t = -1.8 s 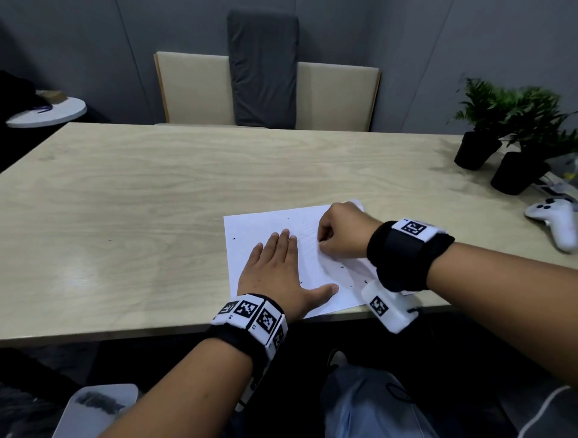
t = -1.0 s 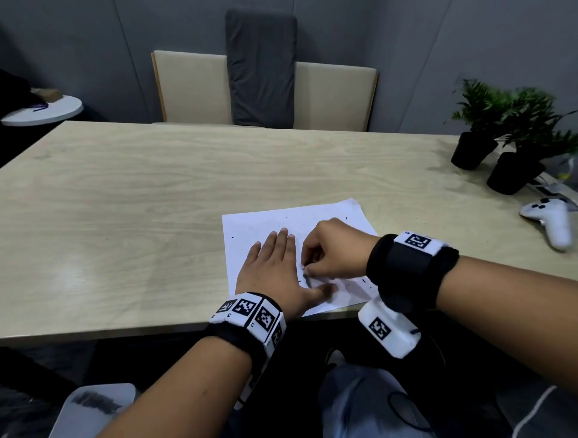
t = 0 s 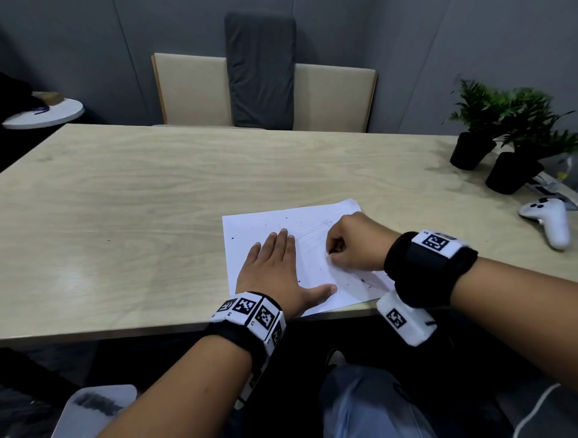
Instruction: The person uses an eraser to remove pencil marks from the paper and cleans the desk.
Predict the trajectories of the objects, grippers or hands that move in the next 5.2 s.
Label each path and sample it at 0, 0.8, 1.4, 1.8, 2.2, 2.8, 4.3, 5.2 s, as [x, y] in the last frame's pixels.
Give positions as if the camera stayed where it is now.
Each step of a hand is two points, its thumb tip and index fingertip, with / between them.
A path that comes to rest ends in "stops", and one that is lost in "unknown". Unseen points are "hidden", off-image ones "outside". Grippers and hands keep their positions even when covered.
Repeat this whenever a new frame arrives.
small black eraser: [330, 260] [327, 280] hidden hidden hidden [314, 237] [295, 233] [313, 219]
right hand: [334, 257]/[331, 261] [334, 272]/[330, 276] [328, 236]/[324, 243] [318, 236]/[316, 243] [313, 241]/[309, 247] [317, 229]/[315, 235] [301, 224]/[299, 229] [315, 214]/[315, 217]

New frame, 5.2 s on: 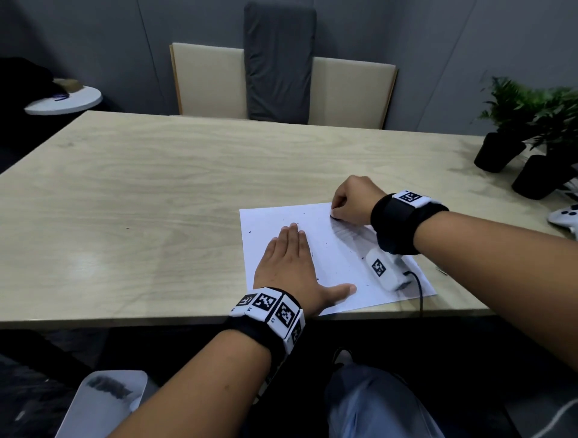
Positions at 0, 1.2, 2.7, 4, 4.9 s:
small black eraser: [332, 217] [340, 222] [338, 226] [357, 224] [362, 227]
right hand: [335, 211]/[334, 214] [341, 219]/[339, 222] [344, 222]/[342, 226] [361, 218]/[359, 222] [364, 222]/[363, 224]

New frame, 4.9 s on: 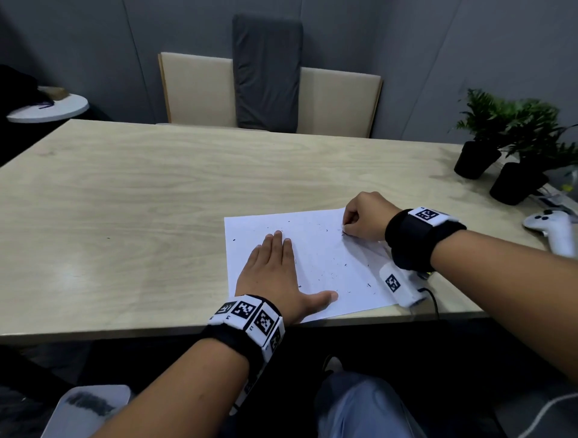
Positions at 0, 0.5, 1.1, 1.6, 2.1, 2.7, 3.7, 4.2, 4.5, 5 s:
small black eraser: [345, 233] [341, 238] [339, 250] [356, 246] [363, 236] [314, 252] [323, 231] [334, 217] [333, 245] [351, 242]
right hand: [347, 228]/[346, 231] [343, 236]/[342, 237] [343, 245]/[343, 247] [357, 243]/[356, 245] [363, 231]/[363, 232] [318, 246]/[319, 248] [328, 226]/[328, 229] [337, 214]/[337, 218] [337, 241]/[337, 243] [352, 238]/[351, 240]

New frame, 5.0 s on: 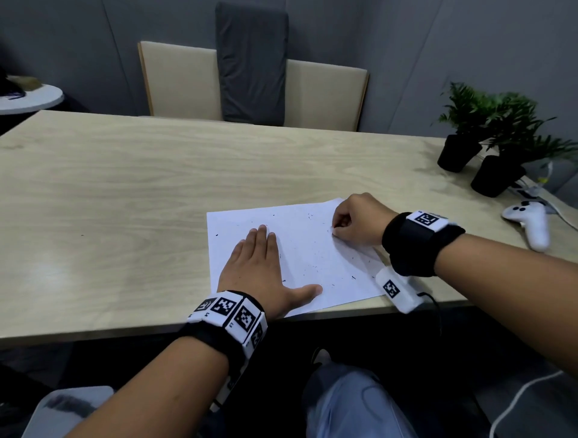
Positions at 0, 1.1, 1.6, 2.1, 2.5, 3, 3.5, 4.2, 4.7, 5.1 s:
small black eraser: [335, 235] [339, 249] [345, 239] [321, 254] [305, 252] [328, 260] [325, 294] [371, 283] [415, 237] [416, 247]
left hand: [318, 282]/[268, 227] [318, 282]/[269, 227] [319, 281]/[269, 227] [319, 286]/[268, 228] [319, 287]/[269, 229] [319, 286]/[268, 229] [320, 286]/[268, 227] [320, 286]/[269, 227] [308, 276]/[270, 226] [287, 259]/[264, 227]
right hand: [337, 231]/[335, 233] [342, 244]/[342, 246] [349, 235]/[347, 236] [324, 247]/[324, 250] [306, 245]/[304, 248] [330, 253]/[330, 256] [330, 284]/[329, 286] [369, 278]/[368, 280] [416, 241]/[409, 236] [418, 247]/[414, 248]

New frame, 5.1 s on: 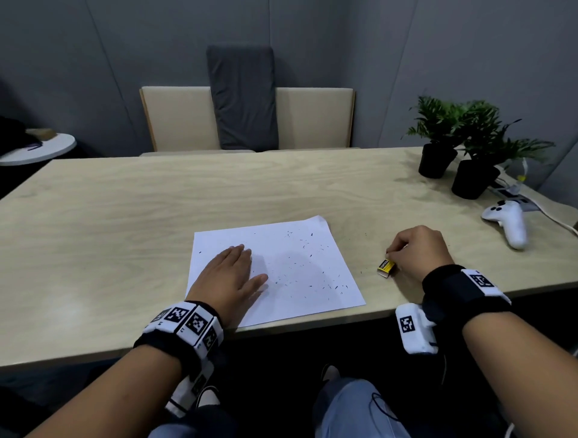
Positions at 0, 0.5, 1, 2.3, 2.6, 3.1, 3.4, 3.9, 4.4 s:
white sheet of paper: [274, 270] [274, 270] [265, 272] [248, 198] [257, 197] [247, 206] [242, 181] [248, 163] [256, 186]
left hand: [264, 275]/[248, 247] [223, 296]/[187, 290] [230, 303]/[189, 294] [173, 270]/[178, 263] [173, 275]/[180, 263] [177, 271]/[182, 267] [162, 227]/[161, 222] [177, 191]/[167, 162] [199, 209]/[200, 212]
right hand: [394, 255]/[389, 256] [323, 282]/[349, 285] [308, 292]/[328, 284] [321, 248]/[317, 251] [319, 253]/[330, 270] [317, 258]/[330, 276] [326, 213]/[331, 233] [319, 186]/[323, 199] [309, 201]/[311, 207]

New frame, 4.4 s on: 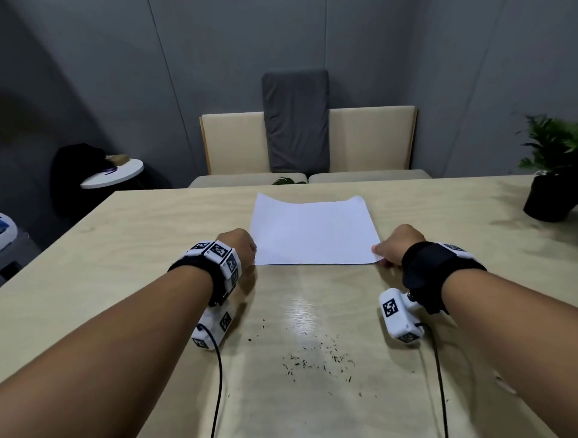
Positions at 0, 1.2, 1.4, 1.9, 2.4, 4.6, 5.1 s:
left hand: [247, 255]/[248, 259] [194, 411]/[167, 367] [189, 406]/[166, 349] [178, 420]/[172, 342] [179, 415]/[174, 343] unknown
right hand: [378, 251]/[381, 259] [441, 401]/[459, 359] [409, 401]/[447, 354] [379, 365]/[406, 327] [277, 381]/[313, 335] unknown

